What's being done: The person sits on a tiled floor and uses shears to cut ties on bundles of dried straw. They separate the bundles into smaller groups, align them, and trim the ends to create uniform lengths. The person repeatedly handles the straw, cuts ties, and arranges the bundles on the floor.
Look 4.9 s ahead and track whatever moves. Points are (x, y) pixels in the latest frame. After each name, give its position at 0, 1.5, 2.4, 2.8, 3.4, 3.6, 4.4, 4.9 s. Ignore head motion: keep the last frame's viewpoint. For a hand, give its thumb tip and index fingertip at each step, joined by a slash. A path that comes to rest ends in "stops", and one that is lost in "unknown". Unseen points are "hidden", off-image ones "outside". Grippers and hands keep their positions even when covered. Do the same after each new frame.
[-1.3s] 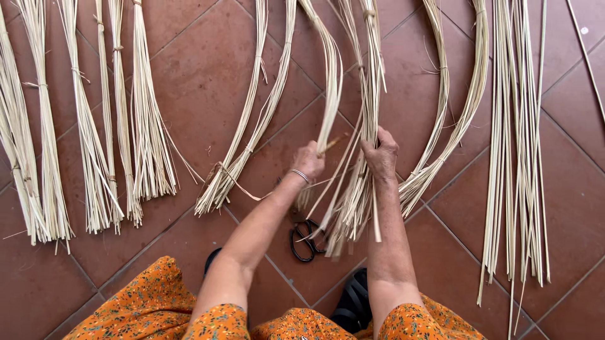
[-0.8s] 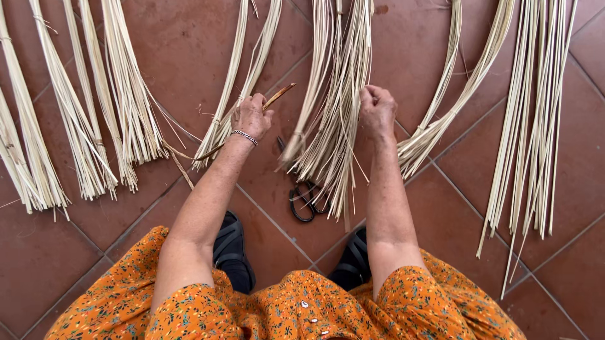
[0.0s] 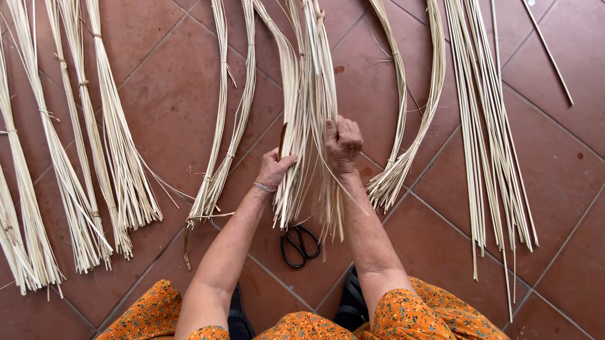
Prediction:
black-handled shears: (300, 241) (300, 241) (243, 149) (270, 148) (303, 143) stops
brown binding strip: (281, 151) (272, 188) (202, 141) (211, 132) (179, 169) outside (232, 174) (218, 156)
forked pale straw bundle: (238, 109) (238, 109) (238, 109) (211, 90) (224, 57) outside (188, 46) (201, 86)
curved pale straw bundle: (289, 80) (253, 83) stops
thin pale straw bundle: (304, 66) (291, 66) stops
left hand: (301, 150)/(299, 149) (284, 189)/(274, 192) (212, 121)/(210, 133) (237, 125)/(223, 136) (224, 110)/(214, 109) (109, 2)/(103, 2) (223, 117)/(211, 111) (225, 139)/(220, 139)
right hand: (328, 107)/(330, 110) (287, 168)/(290, 171) (263, 168)/(263, 149) (261, 155)/(273, 137) (290, 133)/(295, 138) stops

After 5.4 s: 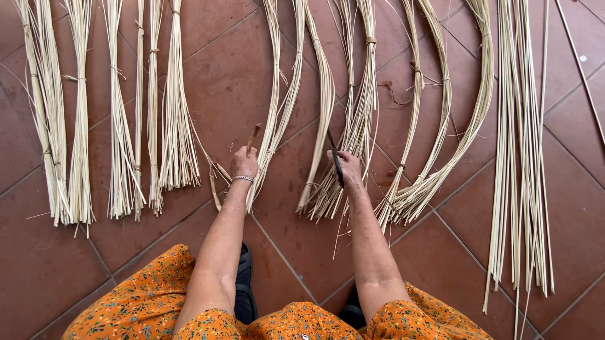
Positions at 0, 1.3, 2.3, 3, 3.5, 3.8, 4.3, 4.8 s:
black-handled shears: (337, 162) (371, 133) (368, 134) (373, 148) (369, 162) (403, 163) (433, 172) (416, 197)
brown binding strip: (227, 173) (219, 182) (338, 162) (284, 182) (300, 123) (303, 126) (257, 145) (295, 155)
curved pale straw bundle: (326, 90) (310, 110) (300, 103) stops
thin pale straw bundle: (351, 83) (351, 83) (351, 83) (366, 107) (311, 114) (319, 114) stops
forked yellowish straw bundle: (471, 113) (471, 113) (471, 113) (471, 113) (471, 113) (471, 113) (477, 161) (467, 155)
left hand: (257, 142)/(258, 147) (279, 171)/(275, 165) (356, 165)/(352, 169) (364, 135)/(355, 136) (307, 127)/(297, 129) (319, 131)/(304, 130) (286, 144)/(282, 143) (307, 166)/(304, 164)
right hand: (323, 144)/(328, 146) (365, 118)/(364, 129) (364, 116)/(362, 128) (372, 138)/(367, 147) (369, 153)/(370, 155) (400, 146)/(399, 147) (417, 163)/(438, 167) (411, 202)/(433, 195)

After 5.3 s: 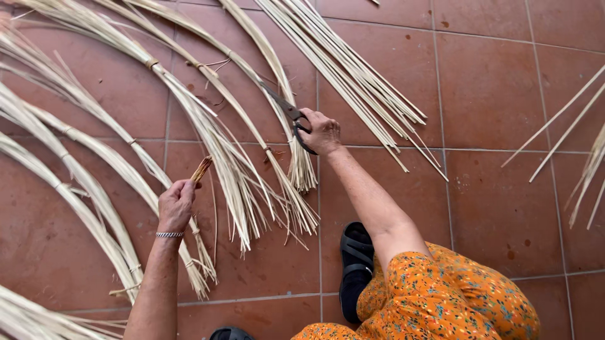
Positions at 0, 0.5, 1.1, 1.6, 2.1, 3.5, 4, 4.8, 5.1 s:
black-handled shears: (293, 114) (219, 103) (262, 145) (334, 152) (422, 157) (493, 139) (559, 153) (553, 123) (552, 79)
brown binding strip: (198, 176) (166, 168) (200, 201) (292, 124) (377, 89) (424, 80) (333, 4) (296, 115) (269, 67)
left hand: (191, 179)/(199, 181) (168, 178)/(171, 170) (198, 199)/(203, 192) (291, 123)/(295, 124) (376, 88)/(374, 100) (429, 89)/(425, 101) (346, 4)/(344, 7) (101, 41)/(121, 54) outside/(101, 14)
right hand: (293, 124)/(296, 105) (232, 112)/(227, 90) (252, 147)/(258, 144) (352, 165)/(322, 145) (449, 179)/(403, 146) (556, 148)/(448, 142) outside/(508, 163) outside/(505, 123) outside/(510, 93)

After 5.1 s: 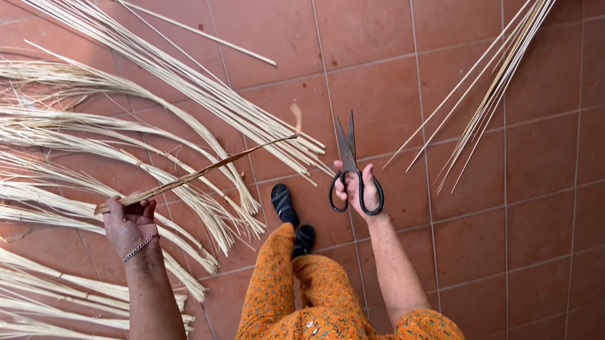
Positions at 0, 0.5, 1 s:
black-handled shears: (350, 164) (364, 158) (417, 86)
brown binding strip: (203, 172) (189, 110) outside
left hand: (108, 201)/(117, 197) (150, 124)/(154, 117) outside
right hand: (374, 167)/(336, 167) (376, 150)/(352, 158) (421, 80)/(403, 91)

